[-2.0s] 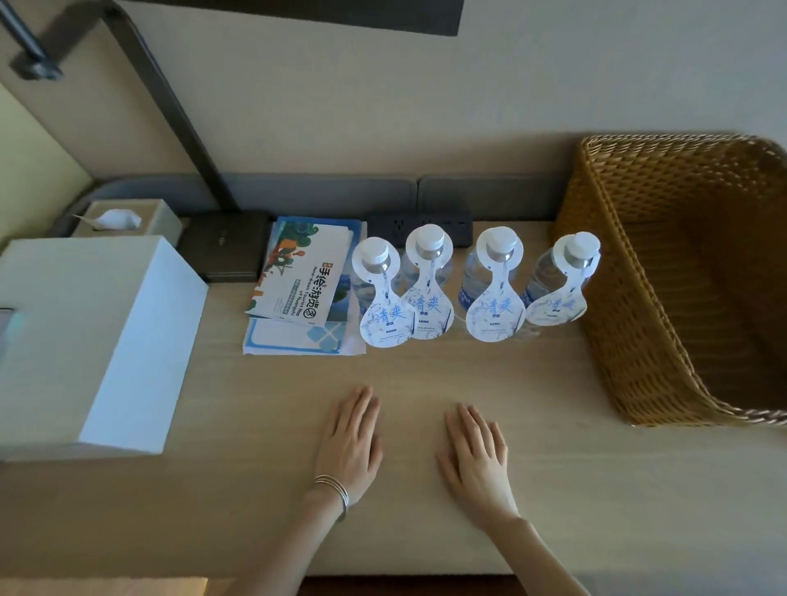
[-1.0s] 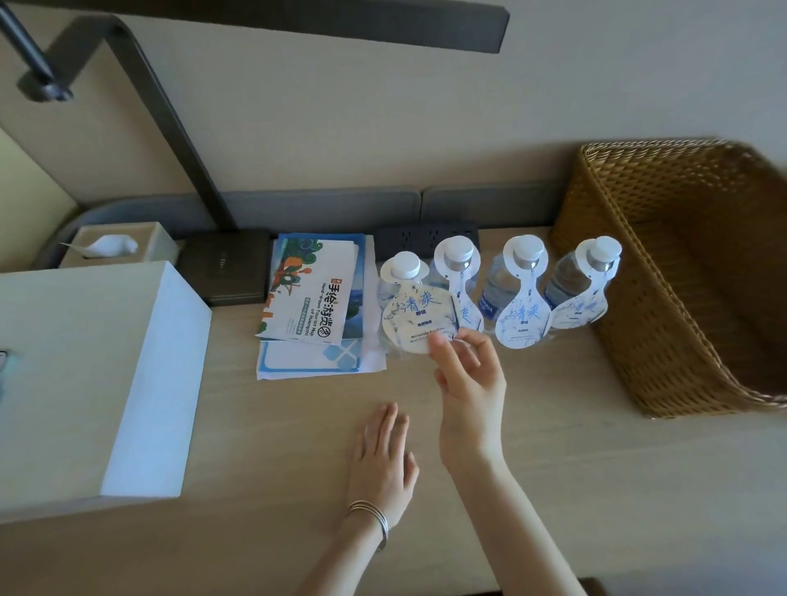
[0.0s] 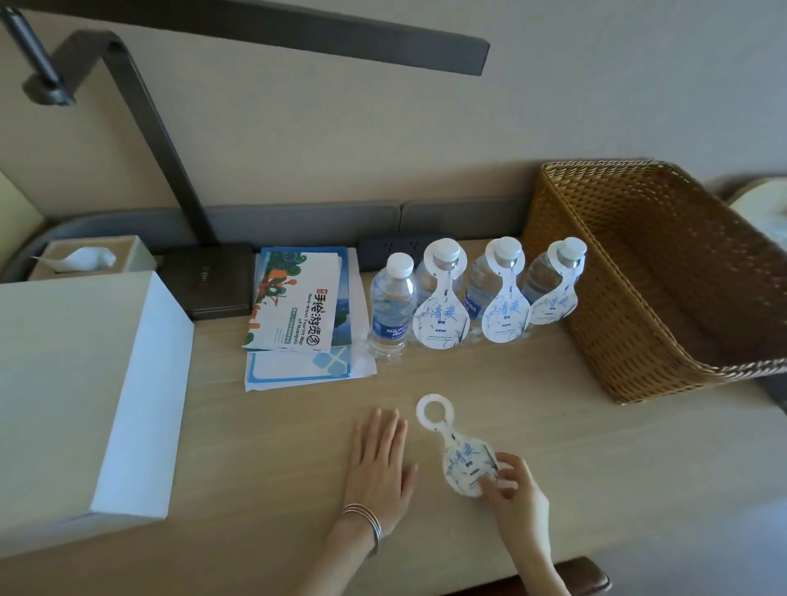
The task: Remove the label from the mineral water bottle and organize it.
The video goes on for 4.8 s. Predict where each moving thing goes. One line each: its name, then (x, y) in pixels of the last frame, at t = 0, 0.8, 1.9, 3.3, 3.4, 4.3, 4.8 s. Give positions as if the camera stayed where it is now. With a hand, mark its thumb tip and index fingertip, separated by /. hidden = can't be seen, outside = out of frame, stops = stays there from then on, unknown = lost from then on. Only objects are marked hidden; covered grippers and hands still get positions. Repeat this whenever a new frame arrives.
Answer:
white paper bottle neck tag: (460, 453) (439, 458) stops
white paper bottle neck tag: (440, 308) (441, 304) (455, 430) (471, 433) stops
white paper bottle neck tag: (505, 304) (505, 304) (505, 304) (534, 269) (537, 267) (552, 243) (459, 442)
left hand: (412, 462)/(397, 430) (424, 481)/(425, 452) (421, 482)/(409, 434) (425, 481)/(423, 450) (424, 481)/(421, 457) (423, 476)/(426, 454) (427, 476)/(414, 453)
right hand: (481, 481)/(489, 461) (451, 336)/(459, 343) (483, 453)/(487, 451) (544, 288)/(557, 287) (547, 284)/(560, 282) (537, 288)/(551, 285) (479, 469)/(489, 460)

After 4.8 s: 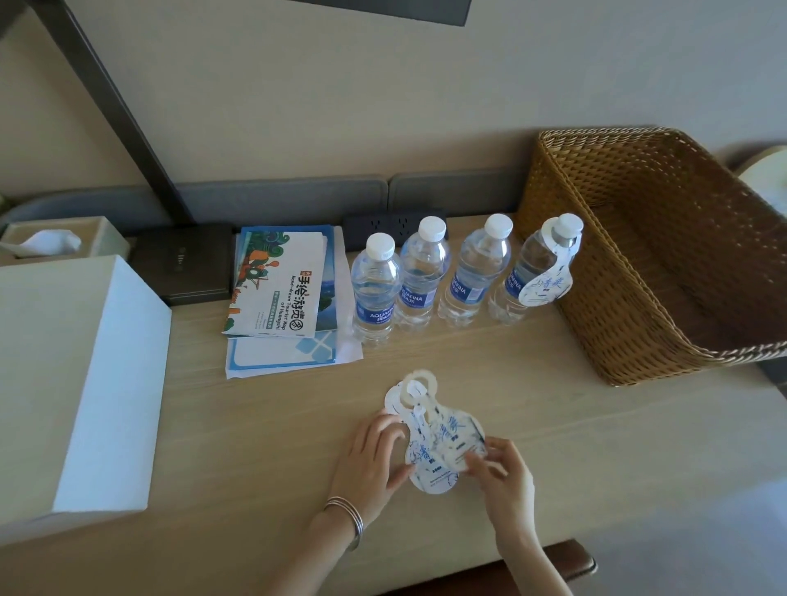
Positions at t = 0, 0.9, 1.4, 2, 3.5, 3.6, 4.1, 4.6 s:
white paper bottle neck tag: (550, 276) (550, 276) (581, 267) (559, 261) (571, 261) (523, 319) (450, 424) (453, 431)
left hand: (413, 463)/(401, 439) (435, 442)/(431, 418) (436, 447)/(435, 414) (437, 448)/(435, 414) (436, 447)/(437, 414) (437, 448)/(437, 417) (444, 468)/(429, 414) (458, 452)/(458, 419)
right hand: (467, 456)/(477, 447) (507, 386)/(510, 379) (544, 296)/(563, 281) (531, 293)/(548, 284) (572, 291)/(576, 289) (531, 344)/(537, 343) (467, 430)/(471, 427) (503, 447)/(501, 422)

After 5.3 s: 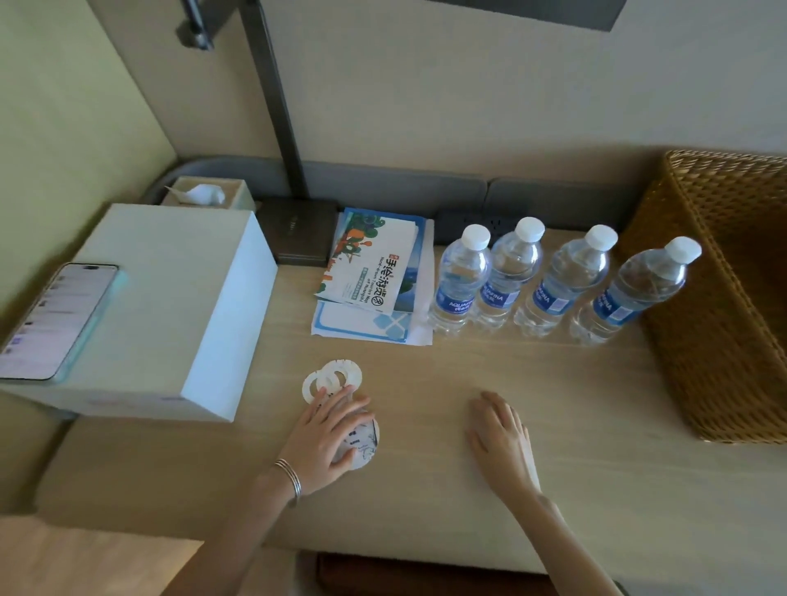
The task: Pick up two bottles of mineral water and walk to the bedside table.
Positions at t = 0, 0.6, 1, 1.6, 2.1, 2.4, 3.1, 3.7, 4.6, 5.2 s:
white paper bottle neck tag: (347, 430) (332, 417) (332, 417) (332, 417) (332, 417) (332, 417) (332, 417) (332, 417) (332, 417) hidden
white paper bottle neck tag: (348, 429) (334, 417) (334, 417) (334, 417) (334, 417) (334, 417) (334, 417) (334, 417) (334, 417) hidden
white paper bottle neck tag: (349, 428) (335, 416) (335, 416) (335, 416) (335, 416) (335, 416) (335, 416) (335, 416) (335, 416) hidden
white paper bottle neck tag: (352, 428) (337, 417) (337, 417) (337, 417) (337, 417) (337, 417) (337, 417) (337, 417) (337, 417) hidden
clear water bottle with blue label: (460, 281) (460, 281) (457, 272) (449, 359) (433, 374) (430, 370) (432, 374) (466, 417) (504, 419) outside
clear water bottle with blue label: (507, 275) (507, 275) (507, 275) (507, 275) (507, 275) (507, 275) (553, 316) (601, 477) (644, 503) outside
left hand: (354, 446)/(371, 414) (475, 336)/(443, 292) (468, 305)/(438, 271) (450, 400)/(431, 349) (436, 403)/(417, 357) (433, 408)/(431, 350) (430, 412)/(435, 356) (453, 450)/(456, 399) (503, 460)/(495, 404) outside
right hand: (474, 438)/(475, 409) (511, 431)/(515, 411) (511, 422)/(513, 411) (510, 426)/(513, 411) (496, 334)/(523, 305) (485, 299)/(534, 274) (524, 333)/(582, 299) (582, 477)/(620, 438) (617, 490)/(668, 466) outside

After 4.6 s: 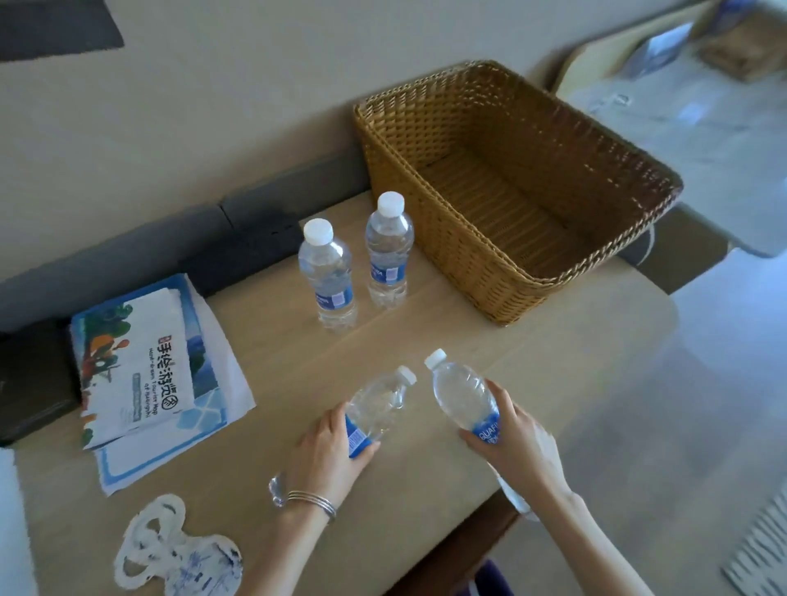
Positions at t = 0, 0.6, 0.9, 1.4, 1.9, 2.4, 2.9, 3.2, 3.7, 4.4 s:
clear water bottle with blue label: (354, 430) (599, 455) outside outside outside outside outside outside outside outside
clear water bottle with blue label: (481, 424) (785, 592) outside outside outside outside outside outside outside outside
left hand: (378, 460)/(345, 416) (605, 504)/(588, 434) outside outside outside outside outside outside outside outside
right hand: (460, 427)/(484, 377) (738, 567)/outside outside outside outside outside outside outside outside outside

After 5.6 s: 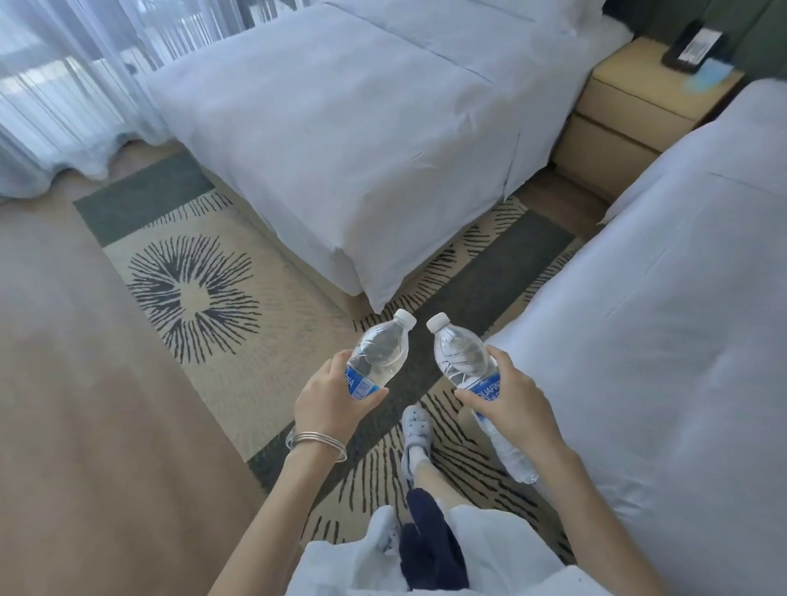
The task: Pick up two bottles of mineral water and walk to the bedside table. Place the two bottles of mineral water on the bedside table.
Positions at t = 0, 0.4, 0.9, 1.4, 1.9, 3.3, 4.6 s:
clear water bottle with blue label: (365, 374) (404, 239) (436, 167) (458, 81) (505, 71) outside (649, 47)
clear water bottle with blue label: (481, 386) (496, 251) (513, 184) (520, 99) (558, 85) outside (677, 61)
left hand: (386, 385)/(353, 353) (421, 248)/(394, 225) (448, 176)/(432, 159) (466, 91)/(456, 78) (513, 78)/(504, 69) outside (658, 46)/(652, 39)
right hand: (454, 389)/(481, 345) (475, 250)/(500, 224) (494, 180)/(521, 165) (506, 91)/(535, 83) (544, 81)/(571, 77) outside (666, 53)/(688, 46)

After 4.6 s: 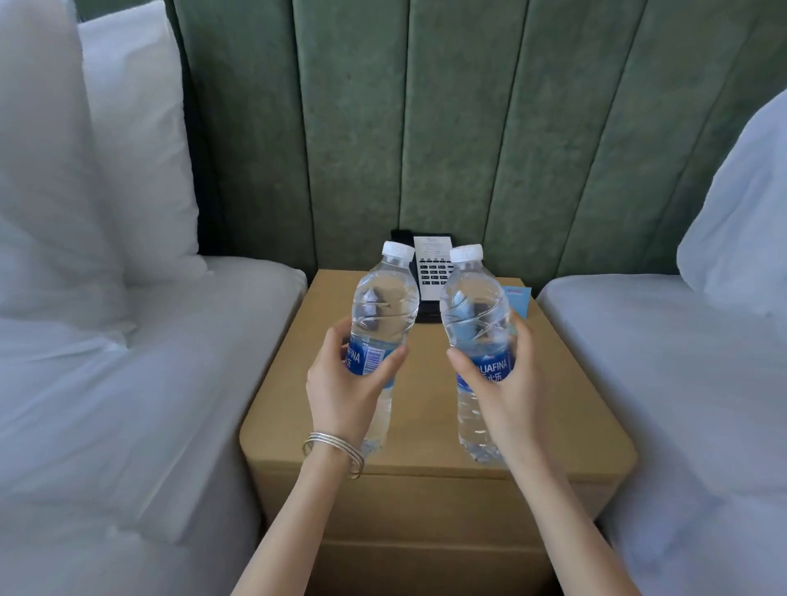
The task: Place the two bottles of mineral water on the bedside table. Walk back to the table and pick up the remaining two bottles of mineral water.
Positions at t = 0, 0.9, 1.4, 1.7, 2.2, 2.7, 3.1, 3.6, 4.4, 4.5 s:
clear water bottle with blue label: (374, 348) (372, 343) (382, 309) stops
clear water bottle with blue label: (482, 354) (481, 345) (467, 312) (466, 318) (455, 311) stops
left hand: (409, 349)/(368, 321) (391, 396)/(347, 350) (397, 356)/(361, 316) (396, 355)/(361, 315) (371, 393)/(353, 360) (398, 405)/(387, 371) (394, 460)/(388, 459) outside/(709, 33) unknown
right hand: (446, 354)/(490, 311) (445, 406)/(502, 354) (441, 366)/(489, 317) (446, 385)/(483, 333) (443, 425)/(449, 382) (434, 414)/(444, 367) (461, 451)/(462, 417) outside unknown

